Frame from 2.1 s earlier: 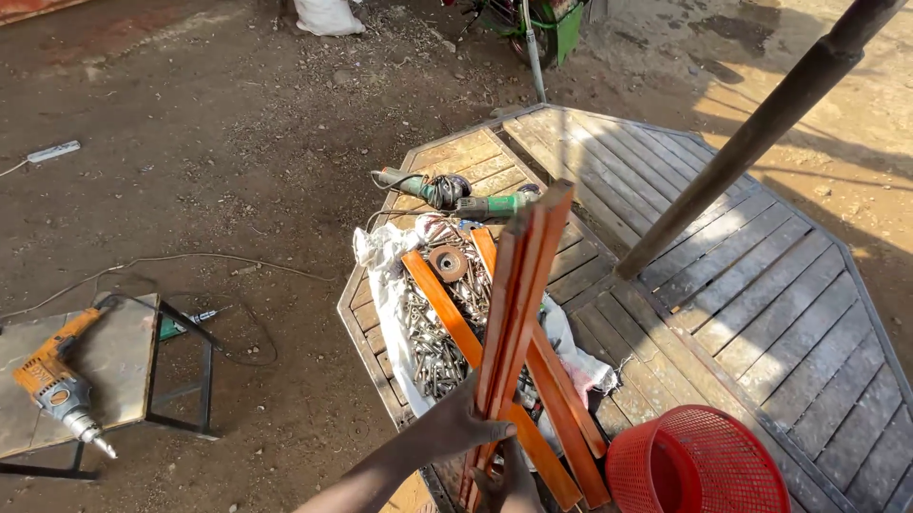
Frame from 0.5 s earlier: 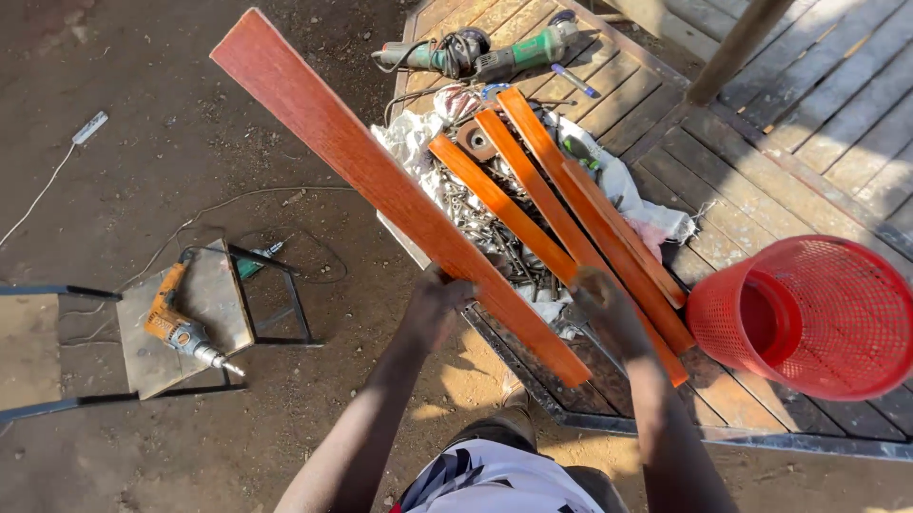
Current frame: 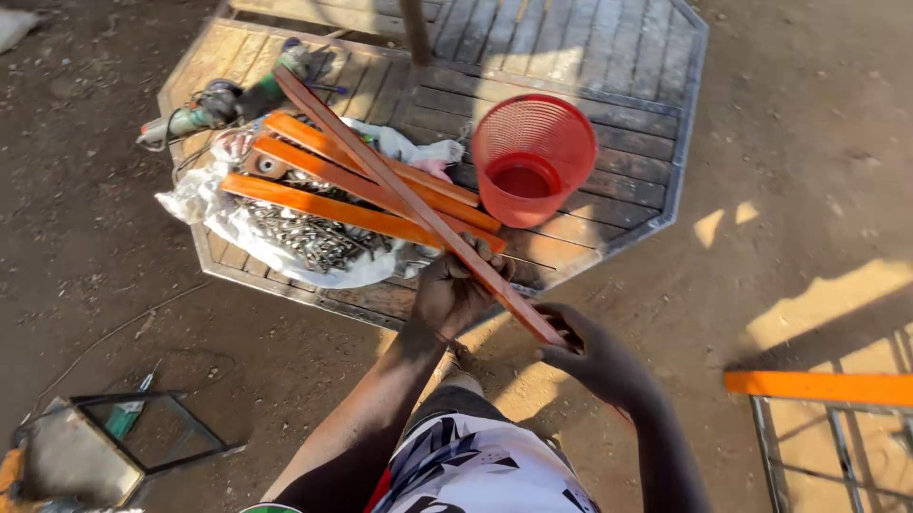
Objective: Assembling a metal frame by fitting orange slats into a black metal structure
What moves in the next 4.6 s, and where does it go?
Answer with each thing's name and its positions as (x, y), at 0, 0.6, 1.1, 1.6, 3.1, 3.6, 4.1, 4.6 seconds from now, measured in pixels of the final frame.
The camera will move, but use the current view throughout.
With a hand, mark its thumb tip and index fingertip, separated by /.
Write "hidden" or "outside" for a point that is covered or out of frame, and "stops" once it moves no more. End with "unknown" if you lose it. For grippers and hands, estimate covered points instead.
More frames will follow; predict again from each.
orange wooden slat: (449, 239) outside outside outside outside outside outside outside
left hand: (469, 276)/(472, 247) outside outside outside outside outside outside outside
right hand: (529, 356)/(532, 305) outside outside outside outside outside outside outside

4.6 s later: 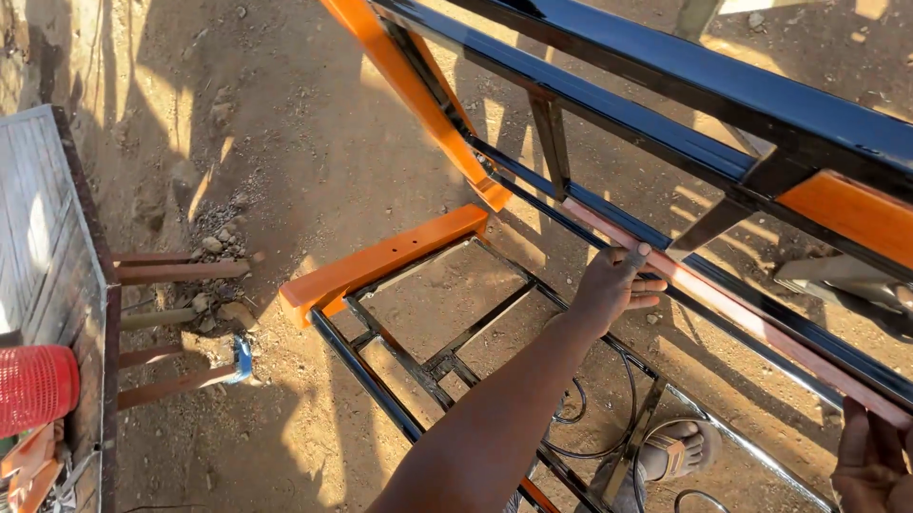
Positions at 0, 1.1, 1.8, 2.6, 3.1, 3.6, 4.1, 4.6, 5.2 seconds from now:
orange wooden slat: (735, 311) (797, 340) (808, 349) (708, 311) (654, 287) (616, 287) (708, 307) (752, 313) (900, 397)
left hand: (645, 246)/(648, 256) (633, 237)/(643, 250) (634, 246)/(635, 247) (630, 253)/(622, 242) (620, 274)/(619, 255) (563, 219)/(518, 185) (582, 224)/(566, 187) (587, 226)/(570, 180) (774, 346)/(804, 309)
right hand: outside/(898, 404) outside (900, 438)/(903, 455) (563, 226)/(595, 196) (576, 221)/(606, 199) (592, 270)/(606, 263) (723, 305)/(752, 309) (719, 307)/(754, 294) outside

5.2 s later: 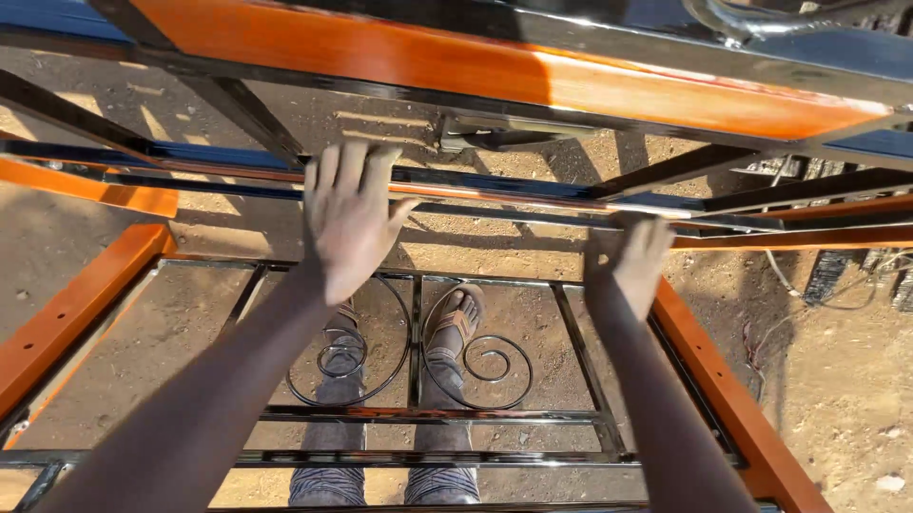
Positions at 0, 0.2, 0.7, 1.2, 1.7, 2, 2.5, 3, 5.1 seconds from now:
orange wooden slat: (478, 195) (491, 197) (511, 196) (518, 202) (443, 210) (443, 210) (443, 210) (443, 210) hidden
small black metal frame with orange posts: (414, 392) (414, 392) (414, 392) (414, 392) (415, 372) (414, 309) (412, 247) hidden hidden
left hand: (404, 207)/(392, 164) (417, 196)/(413, 155) (420, 192)/(407, 164) (423, 199)/(423, 149) (319, 500)/(299, 466) (216, 392)/(221, 352) (207, 277)/(198, 229) (109, 506)/(91, 477) outside
right hand: (587, 240)/(608, 223) (621, 232)/(648, 194) (620, 210)/(644, 192) (613, 217)/(639, 191) outside/(544, 466) (564, 392)/(559, 365) (580, 372)/(595, 332) outside outside

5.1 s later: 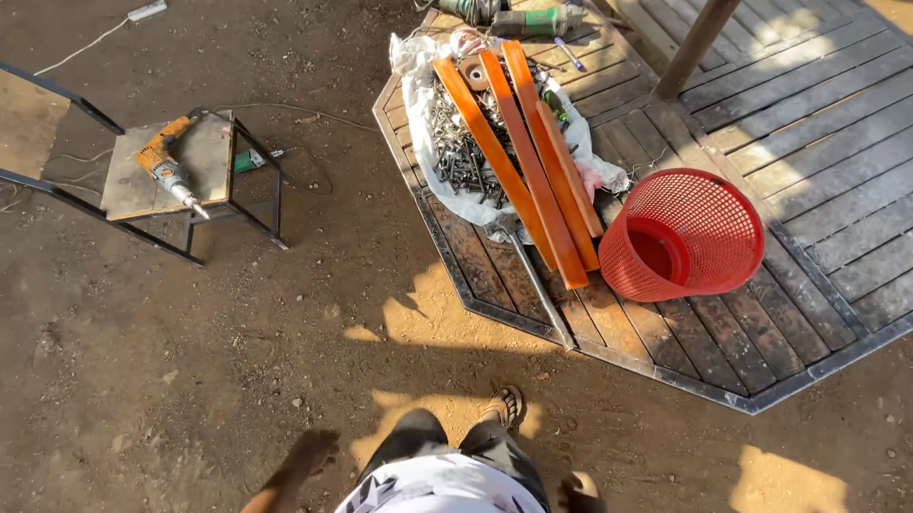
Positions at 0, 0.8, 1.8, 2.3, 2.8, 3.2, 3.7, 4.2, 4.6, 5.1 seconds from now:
orange wooden slat: (532, 168) (532, 138) (500, 102) (490, 111) (435, 172) (447, 152) (452, 145) (448, 152) stops
orange wooden slat: (496, 160) (496, 160) (496, 160) (496, 160) (497, 165) (497, 152) (493, 151) (489, 152) (492, 163) (507, 130)
left hand: (341, 431)/(340, 446) (449, 187)/(431, 184) (477, 37)/(497, 51) (484, 57)/(484, 79) (429, 113)/(424, 123) (452, 106)/(434, 102) (465, 102)/(454, 101) (482, 103)/(472, 119) (499, 122)/(486, 134) (514, 75)/(506, 84)
right hand: (559, 474)/(571, 482) (559, 234)/(563, 244) (544, 212)/(555, 210) (538, 195)/(546, 193) (519, 203)/(544, 191) (528, 193)/(536, 199) (518, 196)/(520, 200) (508, 184)/(518, 191) (496, 204)/(511, 210) (503, 216)/(517, 216)

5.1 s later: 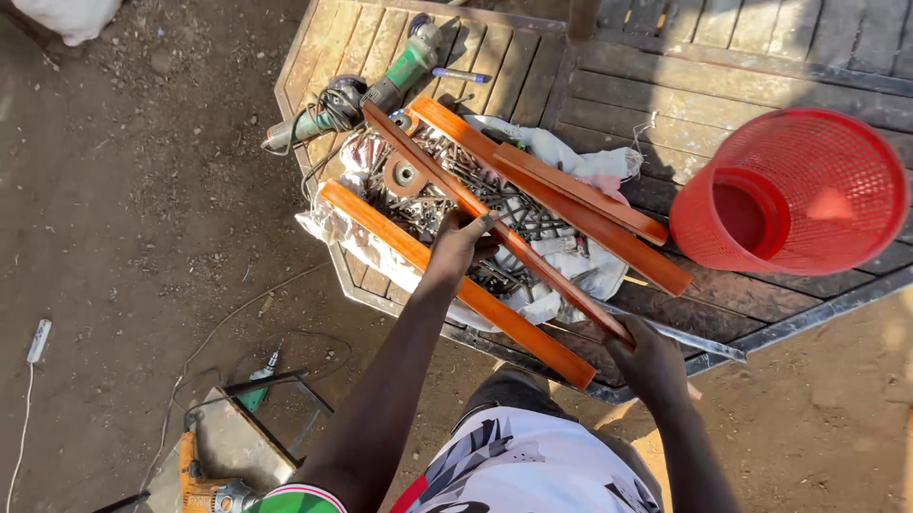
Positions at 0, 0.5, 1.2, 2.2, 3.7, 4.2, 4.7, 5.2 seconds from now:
orange wooden slat: (502, 231) (718, 418) (721, 309) outside (860, 323) outside outside outside
long orange wooden slat: (549, 195) (549, 195) (549, 195) (666, 201) (734, 243) (491, 209) (518, 235) outside
left hand: (496, 213)/(478, 210) (735, 410)/(701, 389) (639, 254)/(629, 267) (728, 276)/(713, 237) (677, 372)/(695, 313) (538, 225)/(521, 226) (543, 229)/(505, 233) outside
right hand: (607, 341)/(610, 321) outside (742, 457)/(749, 449) (842, 360)/(892, 309) (762, 391)/(773, 340) outside outside outside

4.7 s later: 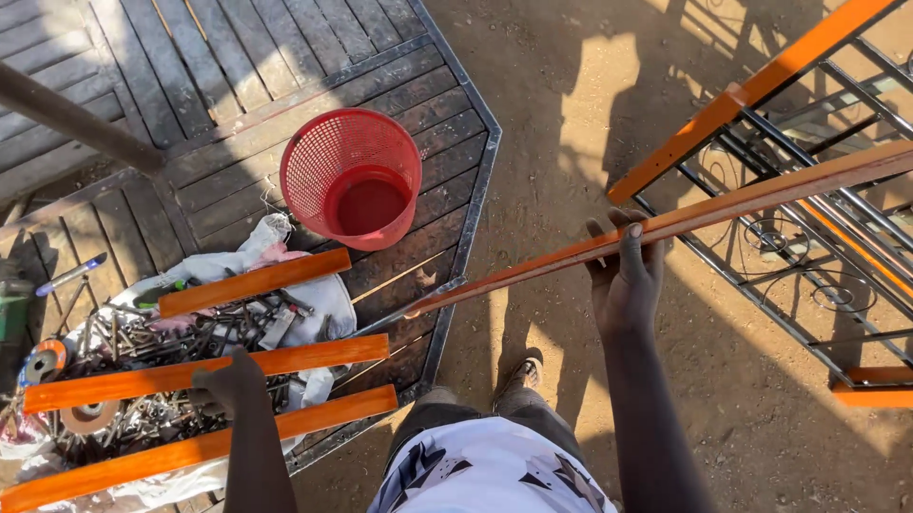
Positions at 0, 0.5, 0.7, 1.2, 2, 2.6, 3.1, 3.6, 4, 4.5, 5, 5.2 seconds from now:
orange wooden slat: (649, 231) (788, 234) (829, 284) (850, 261) outside (895, 280) (857, 248) (842, 239) (846, 252) (842, 248) (846, 256) (848, 255)
long orange wooden slat: (207, 373) (607, 414) hidden hidden hidden hidden hidden hidden hidden hidden hidden hidden
left hand: (230, 346)/(208, 376) (738, 354)/(718, 306) (832, 349)/(798, 316) (858, 252)/(847, 263) outside/(909, 277) (844, 232)/(824, 237) (835, 218)/(820, 230) (848, 215)/(808, 229) (824, 217)/(812, 228) (823, 217)/(812, 227) (818, 217)/(807, 228) (817, 217)/(803, 227)
right hand: (636, 228)/(634, 217) (776, 306)/(804, 248) (874, 333)/(892, 280) (911, 329)/(870, 325) outside outside outside/(905, 282) (912, 283)/(888, 284) (909, 289)/(884, 289) stops

